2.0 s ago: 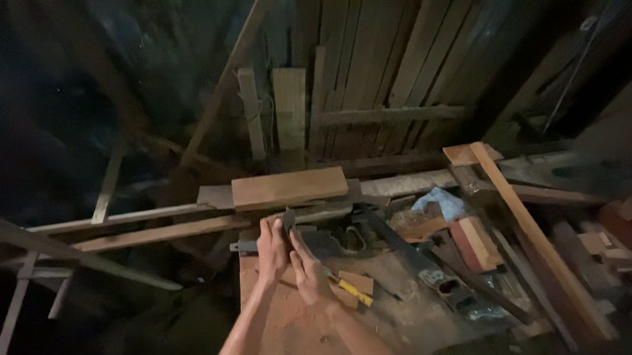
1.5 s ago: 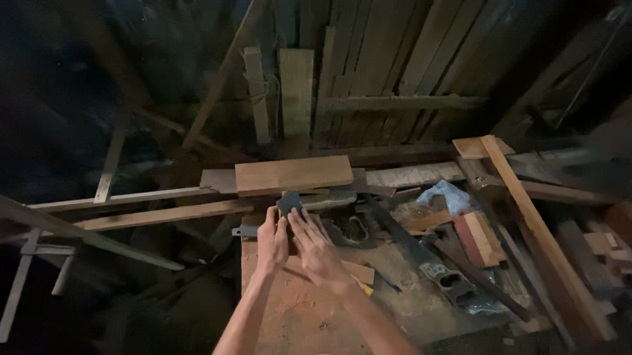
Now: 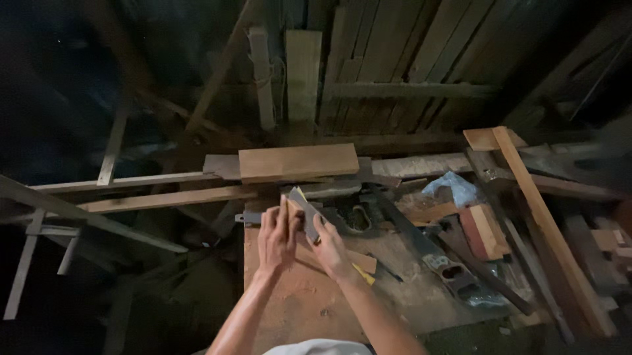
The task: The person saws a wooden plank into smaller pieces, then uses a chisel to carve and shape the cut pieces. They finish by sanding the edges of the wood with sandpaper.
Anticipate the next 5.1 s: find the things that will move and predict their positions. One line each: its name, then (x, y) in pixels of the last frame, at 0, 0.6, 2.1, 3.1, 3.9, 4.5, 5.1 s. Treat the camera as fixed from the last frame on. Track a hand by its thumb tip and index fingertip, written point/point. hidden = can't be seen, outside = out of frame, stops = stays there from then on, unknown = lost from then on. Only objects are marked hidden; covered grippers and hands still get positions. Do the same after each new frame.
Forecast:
small rectangular wooden block: (284, 217) (279, 220) (289, 228) (290, 226) (292, 224) (316, 213) (298, 238)
dark gray sandpaper block: (305, 213) (332, 188) (302, 201) (296, 204) (296, 205) (276, 209) (281, 219)
left hand: (299, 223)/(287, 199) (276, 214)/(287, 207) (276, 217)/(292, 215) (297, 229)/(288, 207) (290, 217)/(290, 204) (282, 215)/(265, 194) (268, 209)/(292, 204)
right hand: (321, 210)/(308, 211) (344, 194)/(331, 193) (320, 220)/(307, 200) (312, 225)/(302, 205) (314, 217)/(315, 208) (312, 226)/(317, 209) (291, 250)/(291, 222)

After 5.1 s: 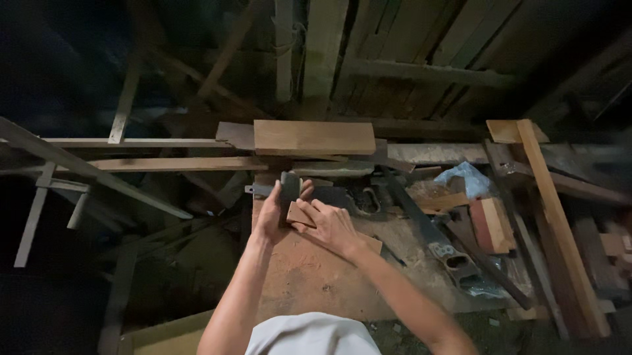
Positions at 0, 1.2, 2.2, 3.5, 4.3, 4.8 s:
small rectangular wooden block: (304, 215) (300, 214) (321, 206) (320, 201) (321, 208) (336, 200)
dark gray sandpaper block: (288, 195) (282, 205) (285, 197) (293, 196) (298, 211) (288, 207)
left hand: (276, 183)/(301, 181) (274, 197)/(292, 204) (303, 191)/(299, 176) (273, 172)/(303, 169) (281, 191)/(303, 184) (268, 188)/(294, 191)
right hand: (296, 226)/(299, 199) (296, 219)/(301, 196) (321, 204)/(322, 216) (317, 205)/(321, 194) (315, 210)/(323, 195) (340, 196)/(336, 197)

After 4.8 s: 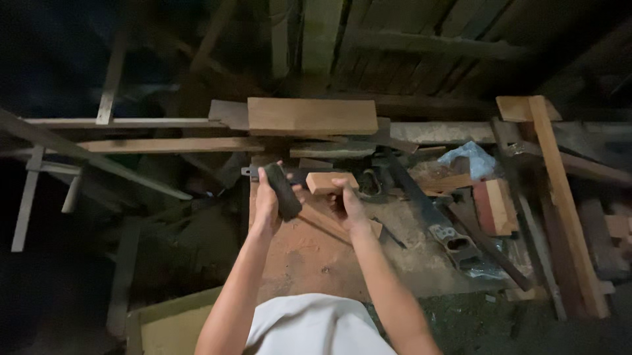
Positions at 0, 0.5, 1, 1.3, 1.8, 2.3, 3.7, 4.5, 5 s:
small rectangular wooden block: (332, 183) (326, 186) (344, 174) (312, 194) (332, 177) (304, 196) (314, 188) (304, 197) (307, 190)
dark gray sandpaper block: (282, 190) (287, 196) (297, 204) (290, 202) (291, 216) (284, 190) (292, 203) (288, 214) (301, 212)
left hand: (262, 172)/(289, 174) (288, 191)/(287, 181) (297, 205)/(293, 190) (279, 191)/(286, 183) (279, 202)/(289, 200) (275, 186)/(287, 191) (280, 192)/(295, 195) (283, 198)/(292, 204) (291, 193)/(300, 194)
right hand: (335, 179)/(332, 181) (333, 184)/(324, 188) (348, 173)/(346, 175) (315, 195)/(318, 186) (328, 177)/(334, 172) (298, 193)/(308, 189) (308, 188)/(316, 185) (295, 203)/(308, 187) (314, 201)/(299, 194)

